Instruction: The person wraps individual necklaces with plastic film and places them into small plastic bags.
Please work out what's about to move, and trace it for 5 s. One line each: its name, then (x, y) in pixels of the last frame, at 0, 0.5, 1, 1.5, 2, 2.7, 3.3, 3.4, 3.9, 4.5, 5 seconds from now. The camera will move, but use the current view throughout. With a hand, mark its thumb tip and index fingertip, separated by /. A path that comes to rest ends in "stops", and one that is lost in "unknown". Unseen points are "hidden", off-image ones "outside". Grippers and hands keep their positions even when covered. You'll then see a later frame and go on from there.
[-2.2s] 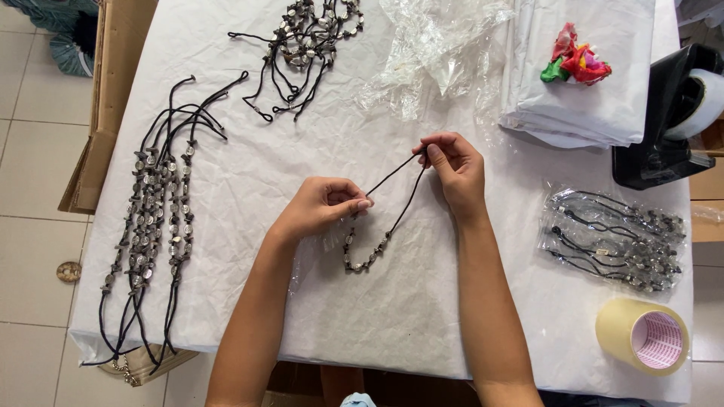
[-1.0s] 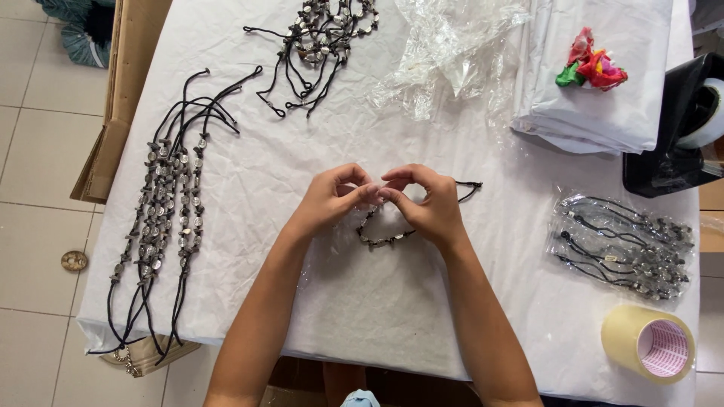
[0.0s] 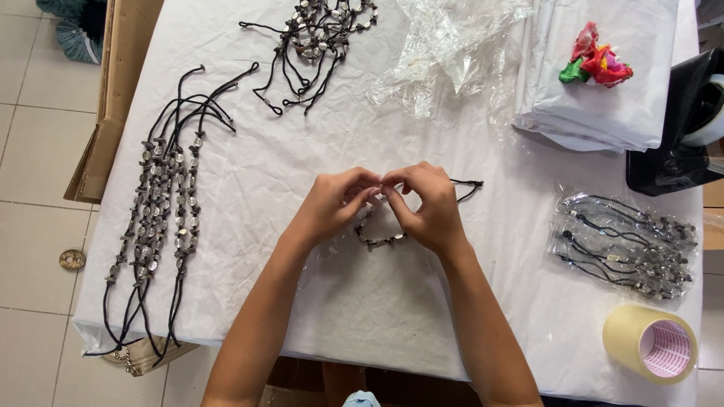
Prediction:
black cord necklace with silver beads: (394, 220) (394, 220) (394, 220) (394, 220) (394, 220) (400, 215) (418, 193) (420, 193) (420, 197) (420, 198) (427, 203)
narrow clear plastic bag: (346, 224) (366, 194) (365, 187) (380, 166) (323, 172) (261, 183) (267, 178) (269, 177) (275, 176) (280, 175) (283, 177)
left hand: (375, 190)/(380, 183) (377, 170)/(364, 152) (391, 163)/(385, 164) (372, 166)/(368, 137) (400, 179)/(400, 157) (376, 161)/(357, 177) (380, 171)/(368, 179) (381, 173)/(370, 180) (387, 181)/(376, 181) (383, 183)/(382, 187) (384, 187)/(385, 185)
right hand: (385, 185)/(382, 186) (387, 177)/(381, 175) (401, 175)/(396, 175) (427, 164)/(414, 174) (405, 176)/(392, 175) (379, 252)/(375, 219) (396, 201)/(395, 193) (398, 198)/(397, 190) (398, 198)/(399, 191) (401, 197)/(410, 187) (402, 199)/(409, 192)

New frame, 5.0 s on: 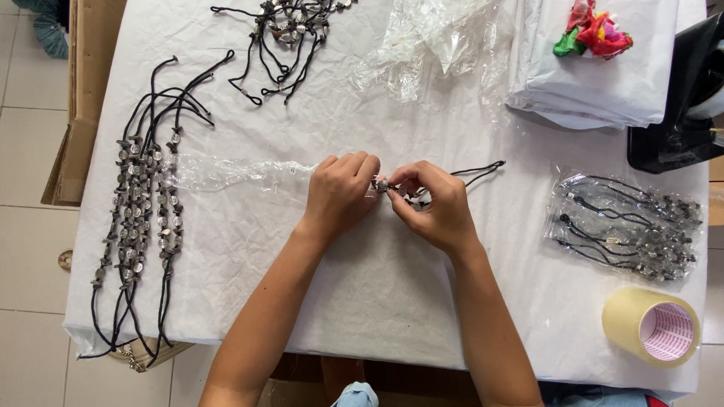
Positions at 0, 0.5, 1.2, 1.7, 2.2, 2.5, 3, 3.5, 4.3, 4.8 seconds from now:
black cord necklace with silver beads: (412, 194) (405, 193) (413, 198) (400, 193) (387, 191) (377, 189) (367, 184) (373, 176) stops
narrow clear plastic bag: (262, 173) (267, 177) (273, 173) (309, 142) (305, 132) (290, 127) (292, 125) (316, 115) (323, 120) (312, 114)
left hand: (370, 178)/(370, 176) (381, 182)/(371, 178) (384, 180)/(385, 171) (352, 183)/(340, 187) (370, 179)/(369, 163) (351, 170)/(353, 155) (352, 172)/(353, 157) (383, 192)/(380, 172) (374, 188)/(370, 158) (355, 178)/(357, 159)
right hand: (386, 190)/(393, 184) (388, 187)/(398, 183) (383, 186)/(394, 168) (388, 176)/(394, 168) (375, 180)/(390, 178) (375, 179)/(375, 174) (366, 197)/(349, 174) (363, 204)/(348, 160) (358, 202)/(353, 163) (353, 204)/(352, 172)

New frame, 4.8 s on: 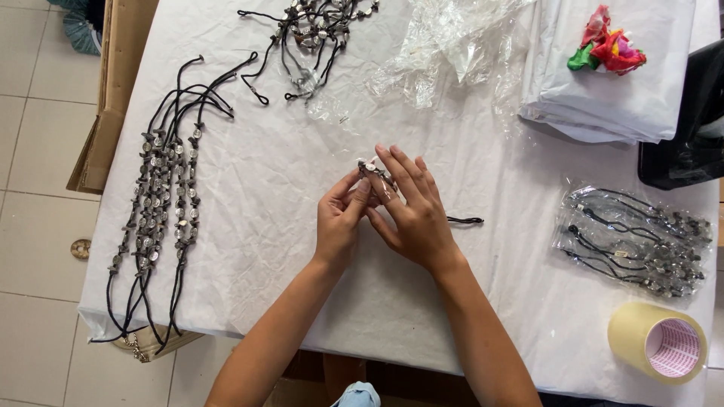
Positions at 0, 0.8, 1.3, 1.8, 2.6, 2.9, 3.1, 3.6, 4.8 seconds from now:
black cord necklace with silver beads: (382, 180) (384, 174) (371, 181) (369, 181) (361, 189) (370, 188) (376, 190) (390, 198) (406, 212)
narrow clear plastic bag: (330, 116) (334, 116) (327, 121) (321, 126) (293, 134) (298, 132) (306, 135) (325, 146) (331, 182)
left hand: (368, 180)/(370, 161) (386, 193)/(382, 164) (368, 172)/(386, 169) (357, 167)/(377, 168) (335, 168)/(354, 153) (343, 172)/(355, 151) (355, 180)/(363, 155) (364, 185)/(379, 165) (364, 195)/(377, 179)
right hand: (364, 206)/(366, 174) (381, 207)/(366, 160) (364, 210)/(358, 175) (360, 201)/(355, 173) (375, 197)/(376, 184) (380, 203)/(380, 198) (392, 206)/(383, 214) (412, 210)/(397, 213) (432, 208)/(426, 211)

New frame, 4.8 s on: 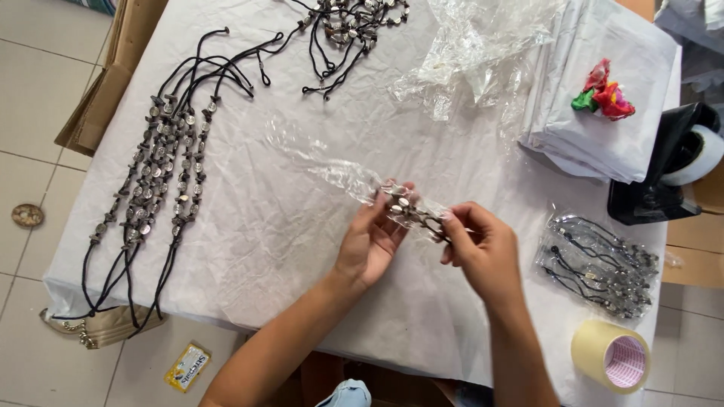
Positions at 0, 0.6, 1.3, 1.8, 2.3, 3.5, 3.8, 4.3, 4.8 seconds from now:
black cord necklace with silver beads: (421, 217) (486, 219) (534, 212) (578, 196) hidden (538, 212) (526, 214) (542, 229) (525, 225)
narrow clear plastic bag: (351, 179) (432, 202) (491, 201) (538, 189) (551, 196) (550, 210) (544, 207) (542, 227) (535, 221)
left hand: (381, 195)/(393, 182) (350, 185)/(374, 173) (368, 195)/(380, 185) (367, 194)/(379, 197) (375, 201)/(392, 200) (420, 226)/(429, 222) (410, 226)/(419, 223) (424, 243)/(433, 199) (510, 243)/(525, 231)
right hand: (449, 216)/(442, 218) (550, 214)/(550, 235) (635, 184)/(647, 218) (713, 152)/(719, 156) unknown

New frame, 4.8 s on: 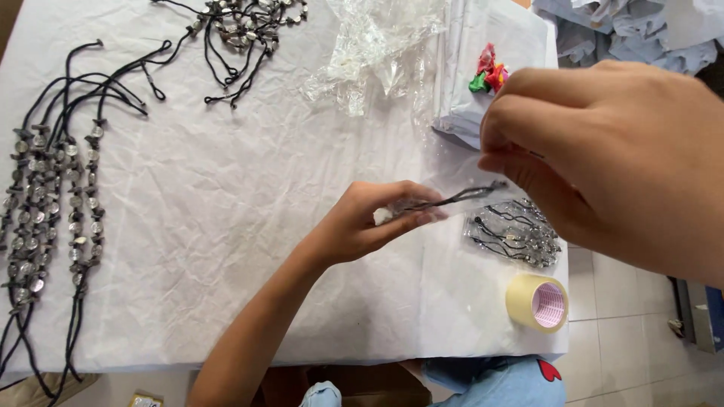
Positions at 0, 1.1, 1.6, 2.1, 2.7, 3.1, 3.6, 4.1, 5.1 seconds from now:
black cord necklace with silver beads: (436, 203) (398, 204) (396, 209) (394, 133) (366, 168) (364, 165) (365, 168) (376, 179) (364, 255)
narrow clear plastic bag: (443, 198) (428, 187) (409, 198) (400, 136) (364, 184) (363, 178) (364, 179) (376, 189) (367, 250)
left hand: (429, 222)/(441, 208) (396, 224)/(425, 218) (394, 216)/(423, 213) (363, 167)/(358, 134) (343, 229)/(358, 214) (333, 280)/(352, 249) (341, 260)/(346, 249) (365, 246)/(375, 243) (393, 192)/(401, 173)
right hand: (484, 150)/(505, 153) (508, 110)/(531, 117) (461, 163)/(454, 136) (412, 156)/(416, 145) (363, 249)/(361, 248) (356, 263)/(354, 255) (365, 254)/(364, 246) (387, 258)/(390, 259) (426, 199)/(411, 191)

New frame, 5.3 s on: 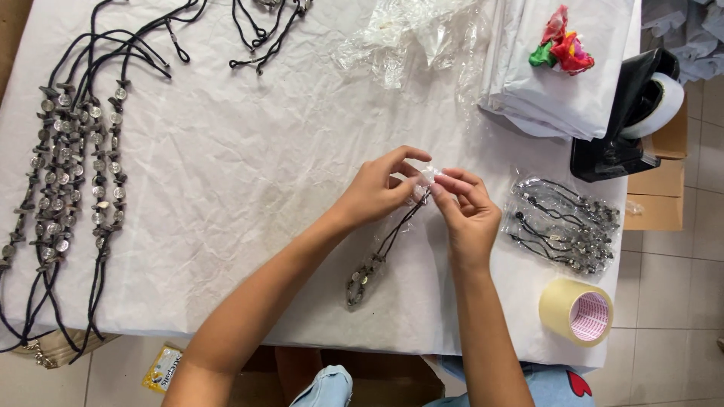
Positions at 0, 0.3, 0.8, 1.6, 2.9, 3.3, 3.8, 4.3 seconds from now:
black cord necklace with silver beads: (382, 249) (375, 246) (387, 223) (374, 230) stops
narrow clear plastic bag: (386, 242) (379, 241) (390, 220) (376, 228) stops
small piece of clear tape: hidden hidden hidden hidden (648, 161) (645, 165) (623, 189) (436, 189)
left hand: (413, 182)/(429, 157) (414, 190)/(418, 168) (396, 205)/(412, 187) (418, 237)/(419, 205) (420, 237)/(424, 210) stops
right hand: (435, 187)/(440, 177) (432, 185)/(437, 179) (423, 184)/(433, 175) (506, 192)/(504, 182) (654, 165)/(661, 168) (635, 168)/(639, 172) (624, 184)/(630, 186) (434, 203)/(437, 191)

